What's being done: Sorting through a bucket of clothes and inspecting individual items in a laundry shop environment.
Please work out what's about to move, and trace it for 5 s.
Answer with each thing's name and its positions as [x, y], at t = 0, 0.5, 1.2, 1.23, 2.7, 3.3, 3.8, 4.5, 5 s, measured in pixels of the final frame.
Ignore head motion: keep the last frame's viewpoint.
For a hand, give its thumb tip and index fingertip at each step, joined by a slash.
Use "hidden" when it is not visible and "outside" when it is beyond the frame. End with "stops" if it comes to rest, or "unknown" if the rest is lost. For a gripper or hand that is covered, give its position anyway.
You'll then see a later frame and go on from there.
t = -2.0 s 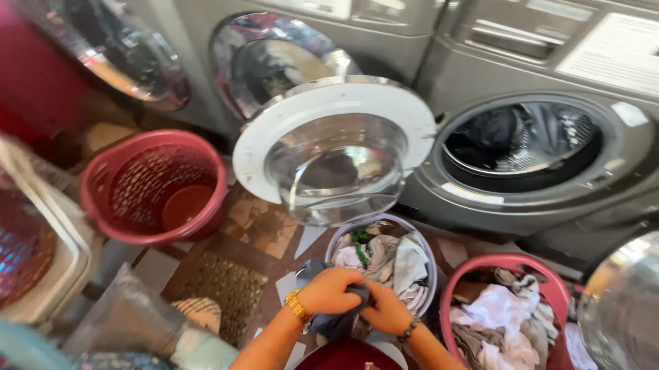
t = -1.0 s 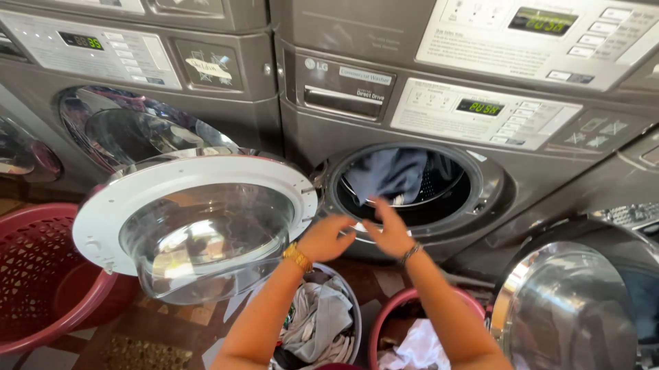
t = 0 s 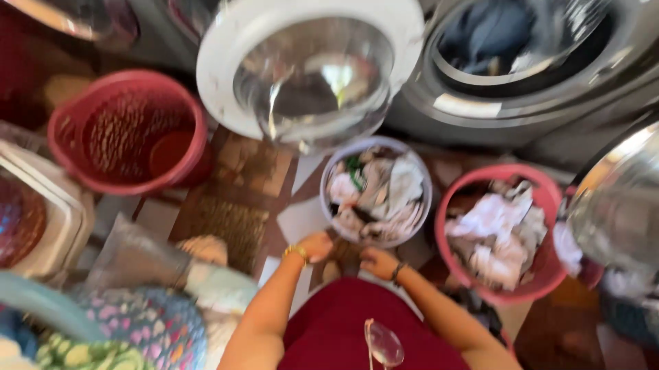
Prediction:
green patterned jersey shorts with white lining: [369, 177] [369, 177] [369, 177] [369, 177] [377, 179] [395, 188] [413, 161] [408, 152] [438, 149]
left hand: [332, 247]/[328, 248] [313, 258]/[310, 260] [343, 218]/[349, 221] [346, 221]/[350, 223] [380, 161]/[375, 177] [406, 182]/[390, 151] [416, 150]/[395, 151] [465, 153]/[455, 149] [448, 154]/[444, 127]
right hand: [359, 265]/[360, 256] [370, 272]/[371, 265] [403, 261]/[404, 259] [403, 262]/[404, 261] [389, 218]/[394, 208] [417, 172]/[411, 169] [438, 153]/[438, 139] [421, 183]/[417, 168] [446, 155]/[433, 155]

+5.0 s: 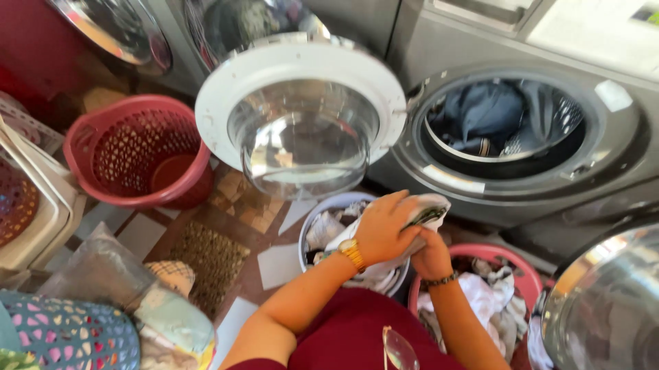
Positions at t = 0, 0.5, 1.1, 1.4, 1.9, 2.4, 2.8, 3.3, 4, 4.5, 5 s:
green patterned jersey shorts with white lining: [422, 218] [391, 234] [421, 249] [407, 243] [407, 247] [402, 243] [391, 235] [381, 244] [385, 250] [360, 247] [355, 234]
left hand: [420, 228]/[417, 198] [385, 216]/[393, 212] [437, 236]/[447, 235] [411, 207]/[416, 209] [388, 272]/[390, 230] [384, 217]/[396, 215] [391, 211]/[403, 200] [330, 203]/[331, 196] [340, 229]/[350, 218] [358, 239]/[367, 217] [326, 246]/[334, 235]
right hand: [427, 227]/[414, 224] [410, 240]/[408, 226] [406, 248]/[400, 238] [408, 251]/[398, 246] [418, 233]/[414, 220] [421, 236]/[426, 225] [398, 262]/[393, 244] [438, 226]/[423, 223] [443, 250]/[449, 237] [370, 250]/[378, 231] [364, 232]/[369, 228]

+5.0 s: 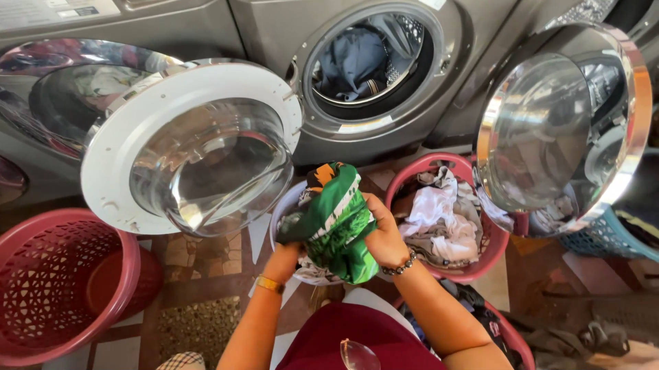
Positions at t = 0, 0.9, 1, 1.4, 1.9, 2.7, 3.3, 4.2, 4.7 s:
green patterned jersey shorts with white lining: [335, 224] [400, 199] [407, 184] [434, 143] [410, 142] [371, 215] [373, 65] stops
left hand: [319, 251]/[318, 237] [347, 191]/[330, 178] [344, 186]/[328, 181] [382, 146]/[369, 146] [371, 148]/[363, 154] [338, 227]/[333, 241] [339, 137]/[327, 134] [328, 291]/[323, 294] [324, 276]/[323, 279]
right hand: [347, 220]/[349, 214] [390, 215]/[377, 207] [405, 191]/[395, 187] [402, 187]/[392, 170] [406, 189]/[406, 149] [375, 232]/[377, 223] [435, 96]/[423, 104] [388, 253]/[389, 250] [404, 260]/[404, 258]

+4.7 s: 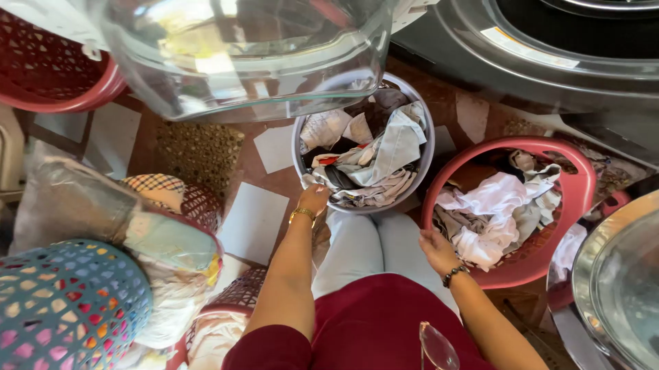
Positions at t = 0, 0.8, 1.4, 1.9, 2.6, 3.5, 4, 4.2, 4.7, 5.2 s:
black garment with white waistband: [338, 175] [356, 148] [416, 180] [431, 171] [407, 227] [331, 222] [381, 207] [360, 166] [386, 151] [379, 136]
left hand: [328, 190]/[325, 188] [336, 137]/[349, 133] [339, 174]/[385, 173] [343, 186]/[306, 161] [386, 344]/[448, 330] [311, 252]/[313, 203] [350, 188]/[350, 184] [346, 157]/[342, 153] [361, 149]/[348, 141] [362, 128]/[355, 122]
right hand: [420, 238]/[421, 233] [425, 237]/[424, 231] [412, 181]/[428, 149] [557, 109]/[568, 93] [366, 196]/[378, 174] [345, 221]/[353, 218] [423, 242]/[431, 227] [440, 233]/[446, 209] [436, 206]/[434, 192] [426, 199]/[424, 184]

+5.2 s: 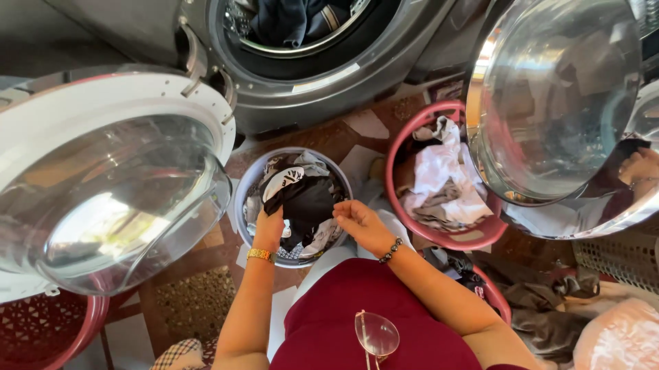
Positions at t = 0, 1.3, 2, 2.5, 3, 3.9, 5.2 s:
black garment with white waistband: [299, 197] [328, 177] [332, 186] [325, 196] [342, 177] [328, 186] [341, 180]
left hand: [282, 202]/[278, 201] [306, 180]/[304, 178] [293, 189]/[295, 180] [298, 202]/[304, 191] [302, 203]/[317, 208] [267, 212]/[269, 200] [326, 220]/[312, 200]
right hand: [340, 217]/[334, 208] [347, 199]/[344, 161] [368, 211]/[363, 189] [348, 189]/[337, 170] [361, 160]/[359, 152] [392, 163]/[376, 141] [356, 180]/[334, 182]

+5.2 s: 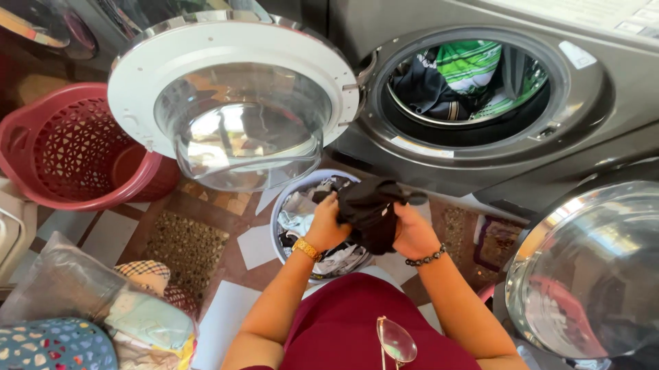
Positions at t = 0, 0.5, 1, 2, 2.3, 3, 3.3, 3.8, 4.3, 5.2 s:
black garment with white waistband: [373, 211] [380, 205] [386, 228] [425, 67] stops
pale pink and white garment: hidden hidden hidden [356, 243] [356, 243] [356, 243] [361, 247] [360, 226] [362, 203] [353, 211]
left hand: [349, 224]/[349, 202] [358, 194]/[374, 197] [353, 233]/[350, 239] [334, 255]/[329, 258] [311, 269]/[308, 273] [324, 273]/[322, 277] [321, 286]/[316, 291] [329, 230]/[341, 247] [321, 201]/[322, 205] [347, 189]/[348, 189]
right hand: [396, 204]/[379, 196] [394, 236]/[402, 194] [402, 240]/[394, 241] [393, 273]/[394, 266] [393, 268]/[396, 266] [385, 259]/[388, 255] [375, 260]/[380, 243] [346, 251]/[343, 252] [389, 216]/[389, 213] [371, 227]/[386, 189]

